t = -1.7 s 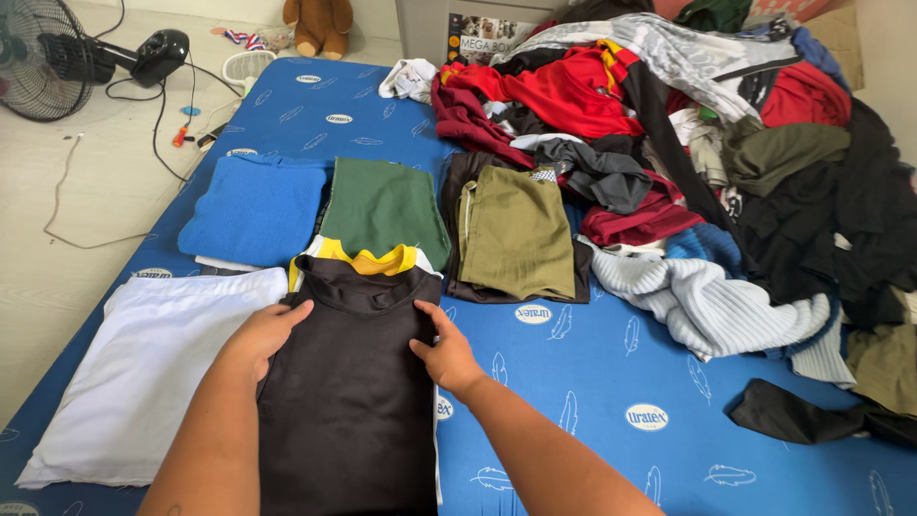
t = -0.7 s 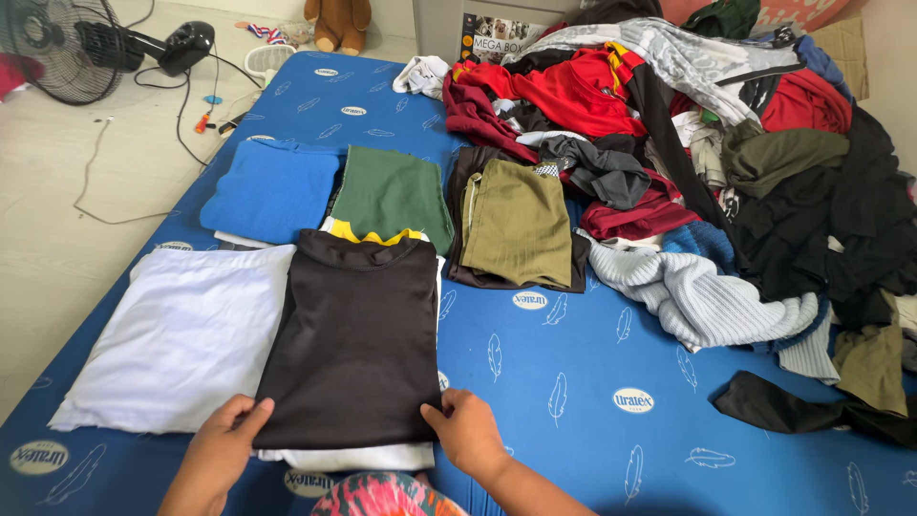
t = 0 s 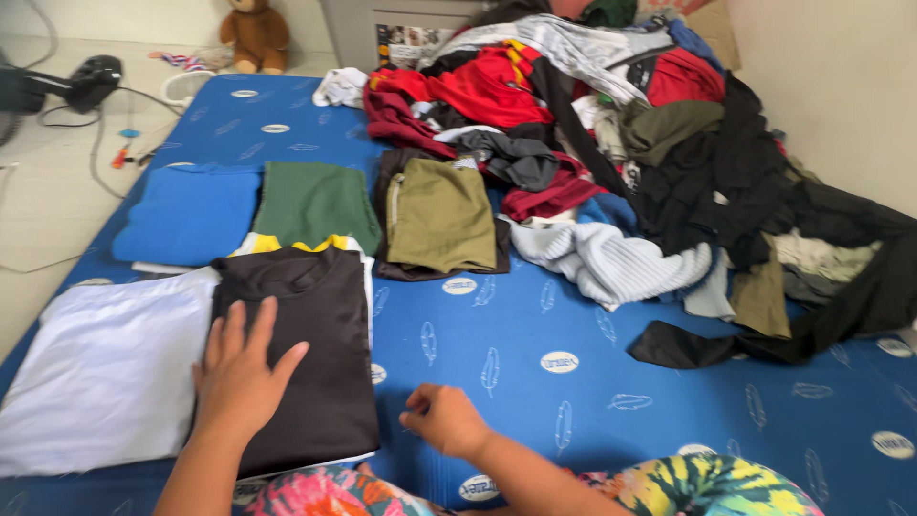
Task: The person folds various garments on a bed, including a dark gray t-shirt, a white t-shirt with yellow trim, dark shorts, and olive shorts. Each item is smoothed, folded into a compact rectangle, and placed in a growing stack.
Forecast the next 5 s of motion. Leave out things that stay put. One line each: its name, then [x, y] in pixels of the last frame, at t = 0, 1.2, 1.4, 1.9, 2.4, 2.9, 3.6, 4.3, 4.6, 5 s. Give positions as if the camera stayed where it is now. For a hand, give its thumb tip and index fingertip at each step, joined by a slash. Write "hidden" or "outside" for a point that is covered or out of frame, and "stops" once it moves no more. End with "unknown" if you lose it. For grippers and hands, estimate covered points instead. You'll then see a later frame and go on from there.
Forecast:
dark gray t-shirt: [298, 358] [313, 327] stops
white t-shirt with olive sleeves: [759, 294] [759, 294] [821, 264] [741, 304] [626, 355] [601, 346] [579, 353] [529, 334] [533, 318] [527, 334]
pale green garment: [824, 258] [824, 258] [824, 258] outside [803, 318] [763, 323] [754, 364] [915, 375] stops
long black garment: [860, 294] [860, 294] [860, 294] outside [834, 293] [825, 294] [751, 309] [863, 307] stops
left hand: [299, 356]/[265, 309] [561, 376]/[542, 351] [565, 367]/[549, 343] [553, 280]/[550, 277] [554, 417]/[550, 389] [572, 388]/[555, 313] [494, 343]/[508, 325] [578, 412]/[582, 382] [572, 376]/[541, 311] [545, 396]/[545, 354]
right hand: [406, 418]/[416, 405] [737, 329]/[774, 327] [808, 289]/[834, 279] [672, 427]/[625, 361] [683, 339]/[688, 299] [600, 364]/[603, 347] [760, 379]/[742, 340] [615, 331]/[619, 317] [642, 298]/[627, 267] [593, 362]/[600, 341]

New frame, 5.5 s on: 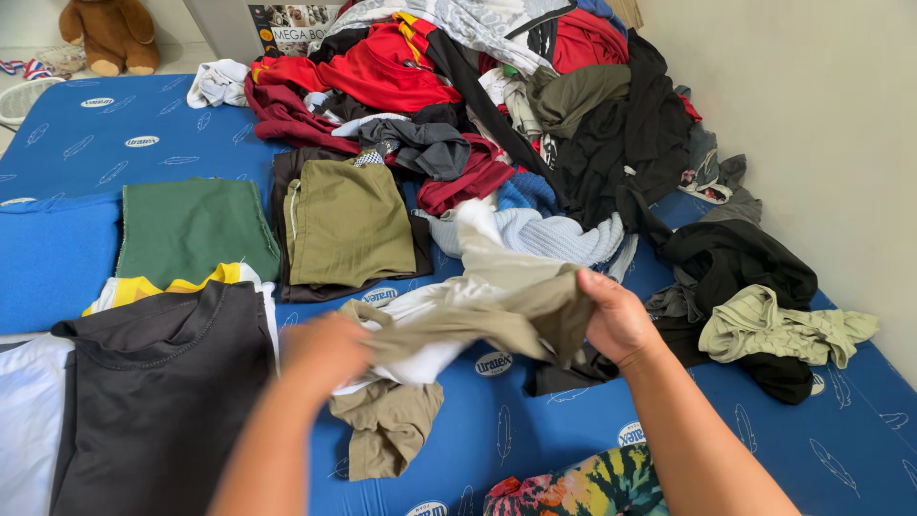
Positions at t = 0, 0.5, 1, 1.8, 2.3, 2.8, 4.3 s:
white t-shirt with olive sleeves: [458, 322] [418, 334] [428, 353] [509, 313] [461, 137] [511, 318] [507, 308]
left hand: [354, 354]/[363, 344] [480, 359]/[453, 329] [454, 337]/[435, 328] [306, 342]/[307, 292] [108, 3]/outside [294, 440]/[325, 412] [308, 408]/[298, 382]
right hand: [581, 271]/[550, 267] [480, 366]/[477, 373] [488, 395]/[494, 363] [730, 248]/[723, 240] [839, 2]/[843, 4] [780, 338]/[768, 326] [725, 308]/[726, 311]

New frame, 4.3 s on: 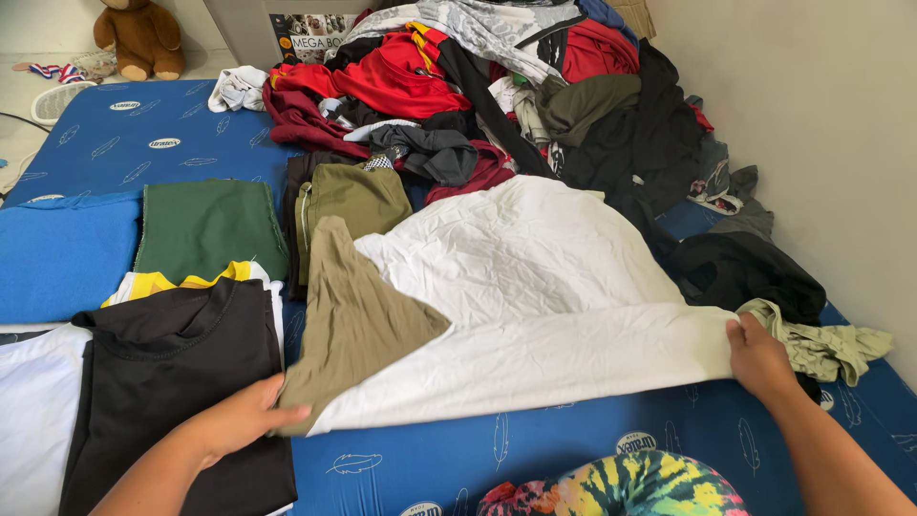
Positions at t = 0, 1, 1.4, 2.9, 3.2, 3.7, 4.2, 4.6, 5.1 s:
white t-shirt with olive sleeves: [509, 315] [517, 346] [514, 345] [505, 358] [510, 351] [495, 338] [494, 341] [503, 342] [520, 389]
left hand: [310, 409]/[302, 383] [349, 305]/[302, 284] [337, 290]/[337, 292] [360, 376]/[333, 374] [369, 353]/[354, 324] [288, 306]/[278, 295] [260, 278]/[263, 279] [297, 284]/[287, 287] [302, 363]/[303, 359]
right hand: [731, 322]/[732, 325] [660, 284]/[674, 271] [506, 299]/[506, 293] [465, 375]/[464, 344] [602, 275]/[632, 247] [647, 247]/[658, 243] [661, 239]/[678, 233] [676, 245]/[682, 227] [709, 322]/[701, 307]

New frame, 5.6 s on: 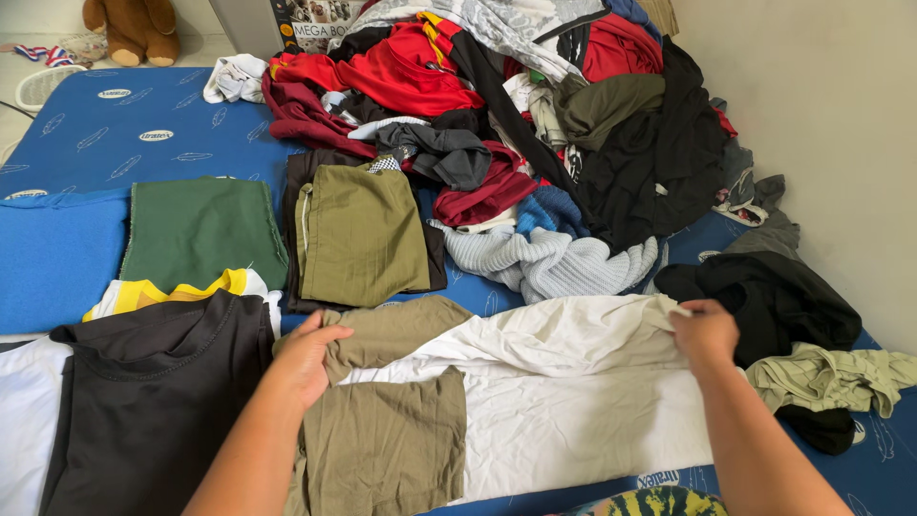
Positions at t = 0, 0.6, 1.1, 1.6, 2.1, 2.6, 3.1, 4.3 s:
white t-shirt with olive sleeves: [509, 398] [523, 407] [519, 413] [516, 417] [509, 403] [507, 401] [520, 398] [515, 398]
left hand: [347, 331]/[348, 305] [275, 379]/[270, 370] [325, 356]/[294, 356] [325, 349]/[299, 341] [306, 331]/[304, 299] [319, 323]/[283, 308] [372, 371]/[358, 360] [398, 390]/[371, 339]
right hand: [670, 310]/[683, 303] [770, 328]/[765, 327] [708, 340]/[723, 360] [679, 328]/[716, 308] [727, 300]/[720, 313] [695, 313]/[729, 302] [424, 364]/[432, 344] [557, 333]/[573, 311]

